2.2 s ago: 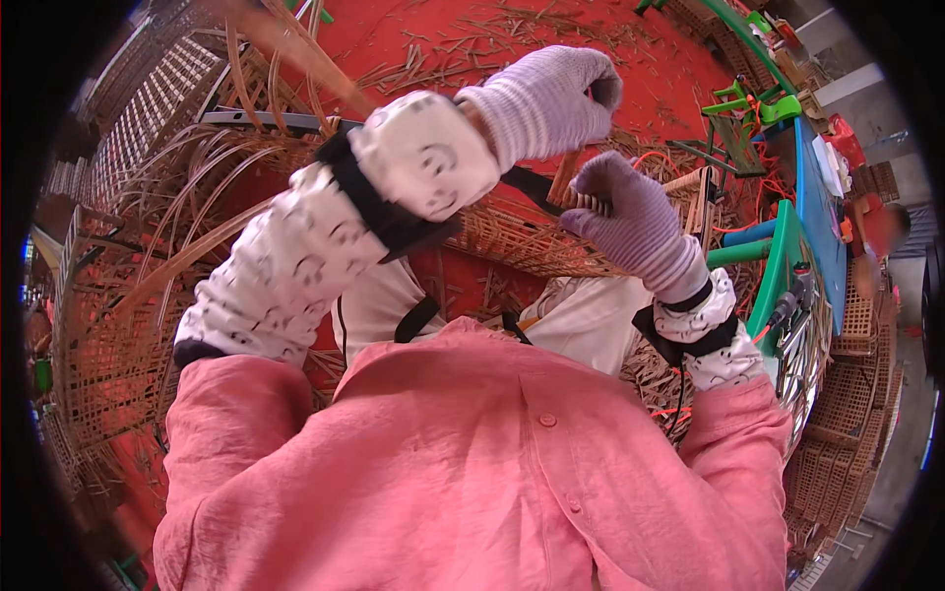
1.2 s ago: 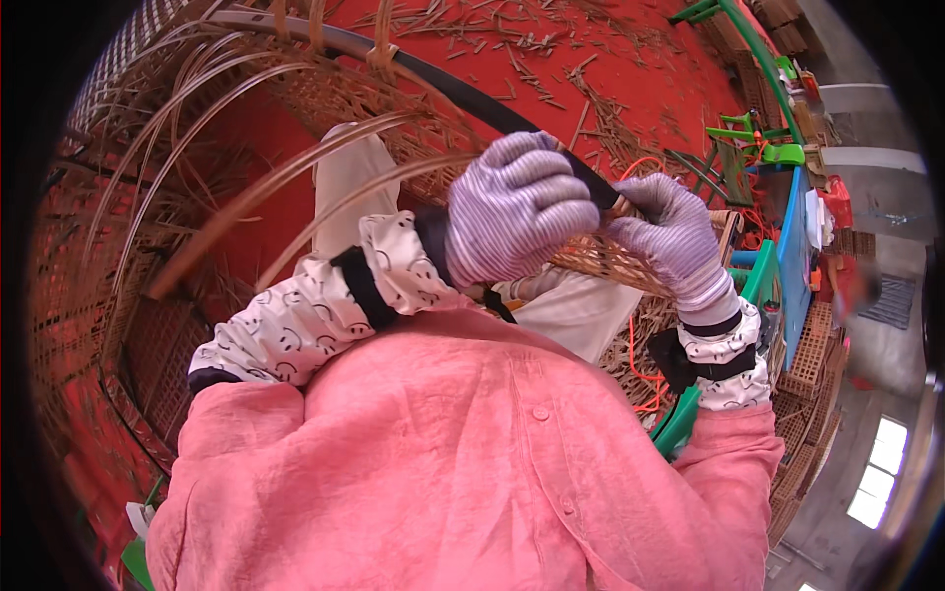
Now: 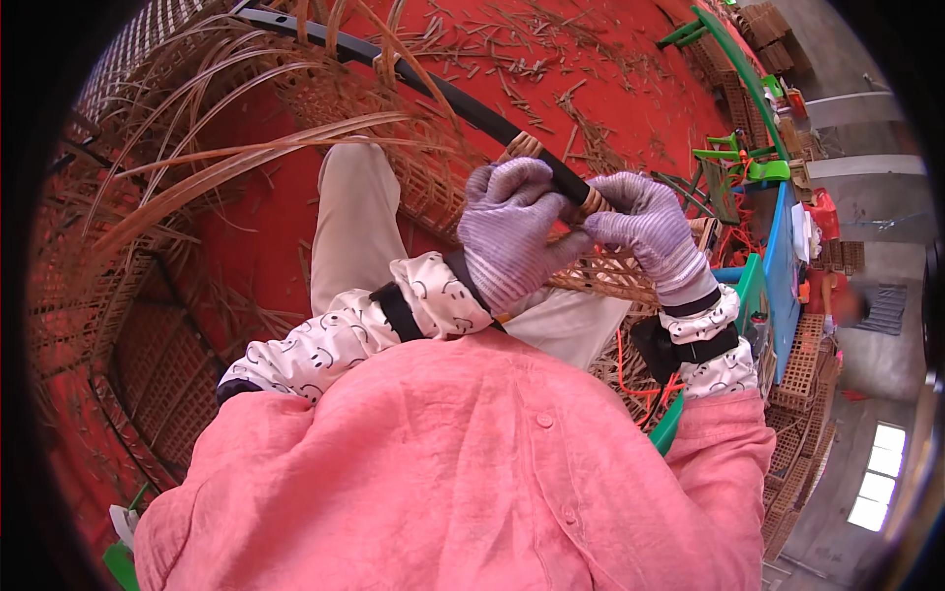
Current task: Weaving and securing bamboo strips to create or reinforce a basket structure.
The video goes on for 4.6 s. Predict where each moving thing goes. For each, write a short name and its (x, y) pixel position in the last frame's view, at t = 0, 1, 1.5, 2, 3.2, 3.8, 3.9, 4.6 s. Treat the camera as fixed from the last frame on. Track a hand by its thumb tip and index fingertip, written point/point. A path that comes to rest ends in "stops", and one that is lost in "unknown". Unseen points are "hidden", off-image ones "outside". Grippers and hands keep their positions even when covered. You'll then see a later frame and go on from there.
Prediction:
woven basket with black metal frame: (443, 170) (457, 166) (484, 201) (493, 199) (550, 180) (549, 213) (554, 212) (565, 209)
tan bamboo binding strip: (582, 210) (538, 254) (611, 172) (587, 157) (620, 150) (573, 143) (575, 141) (582, 137)
left hand: (574, 235)/(570, 209) (580, 232)/(560, 246) (591, 190)/(587, 177) (584, 165)/(578, 162) (606, 174)/(594, 168) (565, 182)/(557, 182) (565, 180)/(557, 180) (577, 186)/(563, 187)
right hand: (590, 219)/(585, 198) (565, 231)/(588, 198) (559, 211)/(586, 204) (565, 212)/(585, 201) (597, 200)/(616, 204) (714, 414)/(719, 423) (704, 434)/(708, 443) (688, 447)/(695, 448)

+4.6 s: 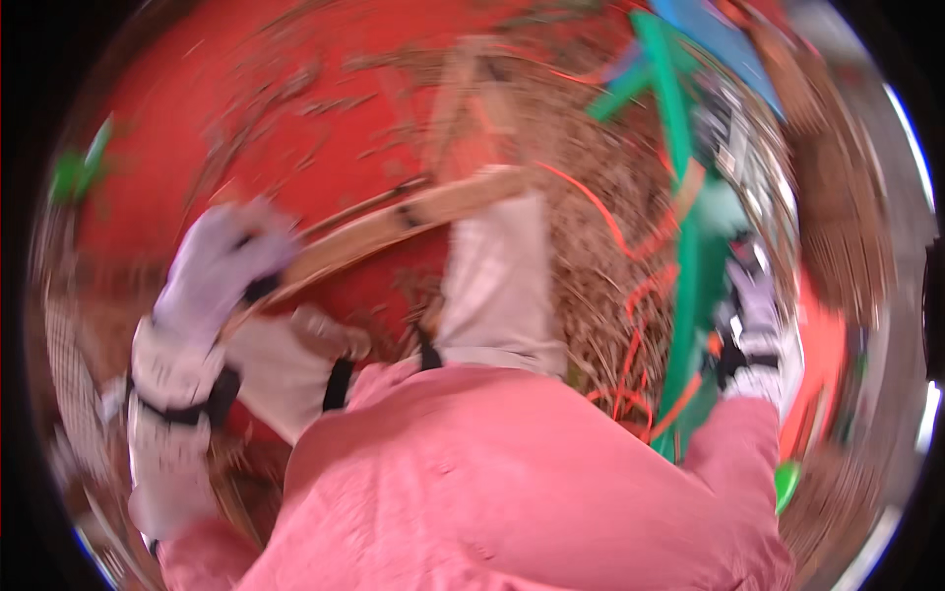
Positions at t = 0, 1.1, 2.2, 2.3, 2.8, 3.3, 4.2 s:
woven basket with black metal frame: (303, 269) (298, 312) (306, 302) (299, 301) (305, 277) (328, 266) (261, 316)
gray pneumatic staple gun: (743, 281) (220, 412) (177, 474) (240, 468) (745, 281) (729, 260) (729, 260)
pink-handled cutters: hidden hidden hidden hidden hidden (733, 375) (466, 197)
tan bamboo binding strip: (239, 210) (331, 220) (330, 236) (294, 184) (299, 307) (289, 300) (265, 221)
left hand: (283, 245)/(283, 253) (334, 227)/(323, 235) (318, 220)/(310, 227) (316, 217)/(309, 224) (289, 287)/(298, 246) (256, 282)/(275, 224) (268, 243)/(279, 230)
right hand: (732, 270)/(741, 261) (528, 399)/(528, 330) (521, 363)/(534, 318) (611, 318)/(618, 281) (737, 259)/(743, 261) (749, 340)/(751, 354) (501, 188)/(427, 117)

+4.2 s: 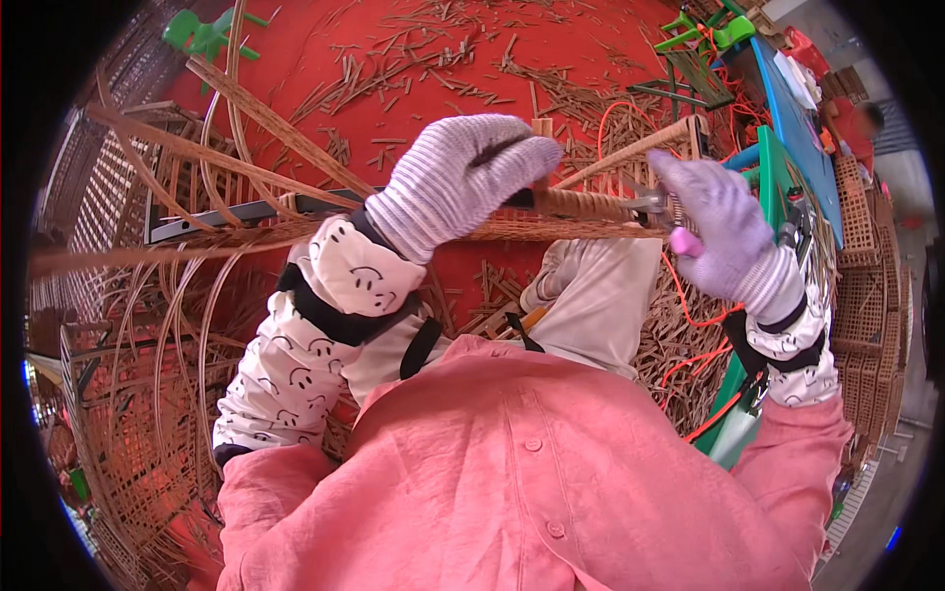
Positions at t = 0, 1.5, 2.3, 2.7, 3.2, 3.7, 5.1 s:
woven basket with black metal frame: (480, 222) (499, 238) (449, 172) (468, 195) (447, 208) (445, 203) (393, 208)
pink-handled cutters: (664, 219) (771, 400) hidden hidden hidden hidden hidden
tan bamboo binding strip: (543, 148) (544, 208) hidden hidden hidden hidden hidden
long tan bamboo strip: (288, 136) (288, 136) (305, 32) (560, 102) (657, 65) (579, 43) (477, 0)
left hand: (544, 165)/(543, 162) (515, 214)/(531, 183) (477, 99)/(475, 88) (580, 86)/(578, 73) (518, 171)/(499, 105) (543, 186)/(519, 147) (538, 223)/(541, 151)
right hand: (689, 223)/(672, 152) (767, 390)/(789, 384) (603, 153)/(620, 100) (517, 130)/(508, 108) (659, 102)/(622, 106) (642, 74)/(613, 98) (520, 1)/(557, 42)

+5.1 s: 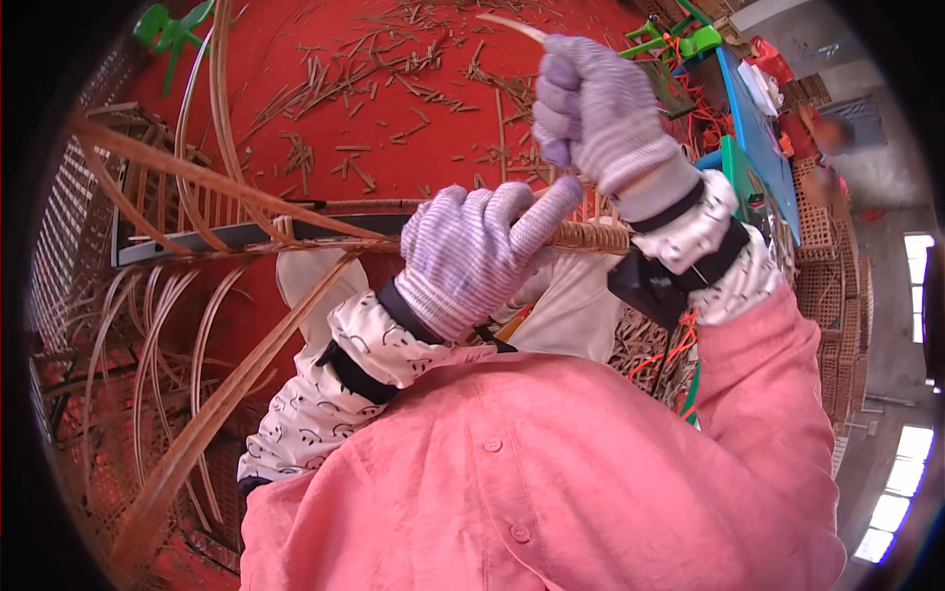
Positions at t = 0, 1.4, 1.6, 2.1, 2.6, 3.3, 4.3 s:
woven basket with black metal frame: (399, 236) (375, 244) (387, 239) (392, 246) (417, 235) (431, 222) (456, 268)
long tan bamboo strip: (543, 44) (496, 268) (496, 254) (518, 269) (495, 264) hidden (519, 244)
left hand: (542, 253)/(553, 187) (496, 281)/(504, 250) (492, 273)/(497, 252) (546, 290)/(539, 279) (481, 291)/(482, 275) (639, 282)/(601, 272) (516, 225)/(489, 232)
right hand: (551, 34)/(585, 84) (545, 232)/(545, 206) (546, 234)/(546, 208) (541, 236)/(542, 208) (538, 219)/(541, 188) (553, 253)/(550, 218) (543, 346)/(551, 306)

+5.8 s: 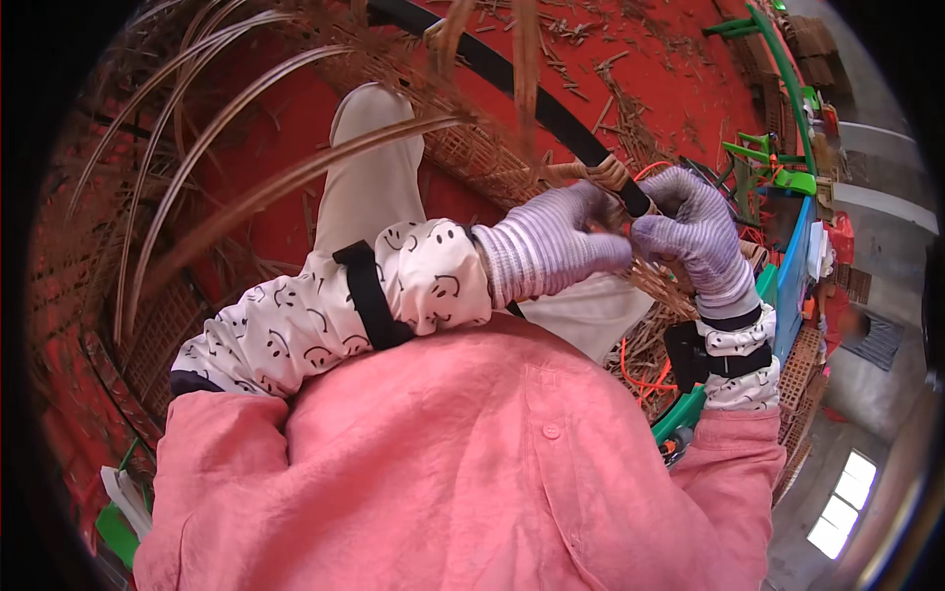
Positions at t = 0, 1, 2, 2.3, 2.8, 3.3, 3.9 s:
woven basket with black metal frame: (480, 148) (554, 191) (475, 149) (487, 139) (516, 159) (498, 135) (535, 175)
long tan bamboo strip: (623, 222) (621, 182) (618, 210) (604, 210) (563, 228) (596, 217) (633, 156)
left hand: (631, 260)/(617, 236) (658, 173)/(632, 138) (606, 222)/(598, 209) (604, 238)/(579, 245) (665, 138)/(623, 114) (599, 232)/(572, 261) (605, 178)/(606, 155)
right hand: (638, 225)/(641, 201) (623, 230)/(651, 191) (626, 218)/(617, 199) (619, 219)/(611, 197) (602, 208)/(612, 198) (594, 208)/(609, 186) (580, 201)/(609, 188)

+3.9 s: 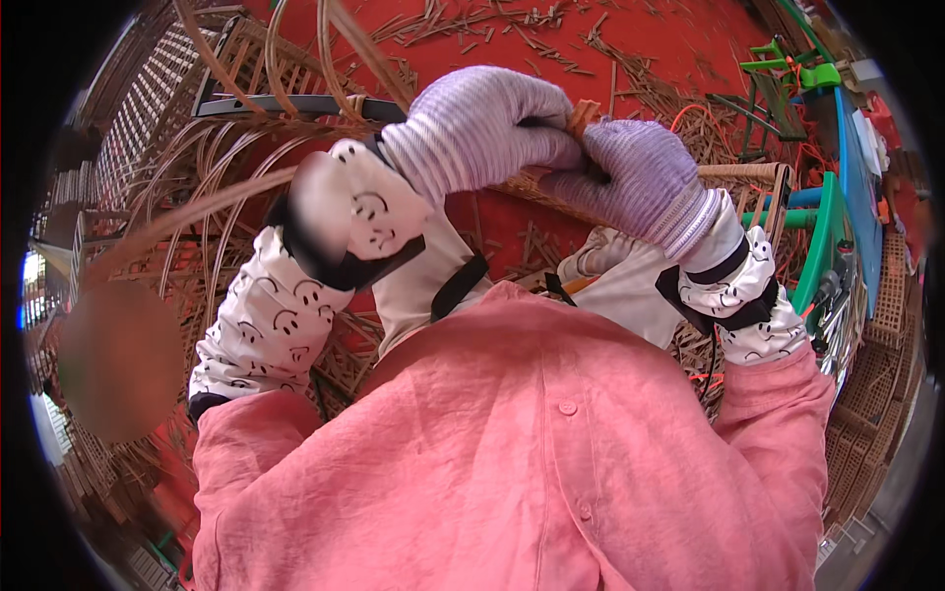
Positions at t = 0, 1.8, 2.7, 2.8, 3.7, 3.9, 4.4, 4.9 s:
woven basket with black metal frame: (502, 180) (534, 186) (544, 199) (535, 203) (520, 181) (532, 169) (549, 170) (551, 177)
gray pneumatic staple gun: hidden (878, 329) (776, 237) (760, 228) (850, 340) (825, 374) (795, 365) (795, 365)
long tan bamboo strip: (583, 121) (594, 118) (615, 167) (600, 170) (585, 140) (545, 150) hidden hidden
left hand: (562, 155)/(557, 133) (585, 129)/(569, 133) (600, 131)/(589, 130) (598, 136)/(588, 134) (620, 88)/(581, 135) (584, 146)/(561, 148) (556, 137)/(500, 139) (533, 185)/(513, 151)
right hand: (551, 185)/(584, 160) (879, 377)/(876, 348) (759, 361)/(763, 324) (751, 372)/(751, 333) (841, 352)/(841, 350) (811, 376)/(815, 377) (811, 374)/(811, 380) (733, 473)/(738, 480)

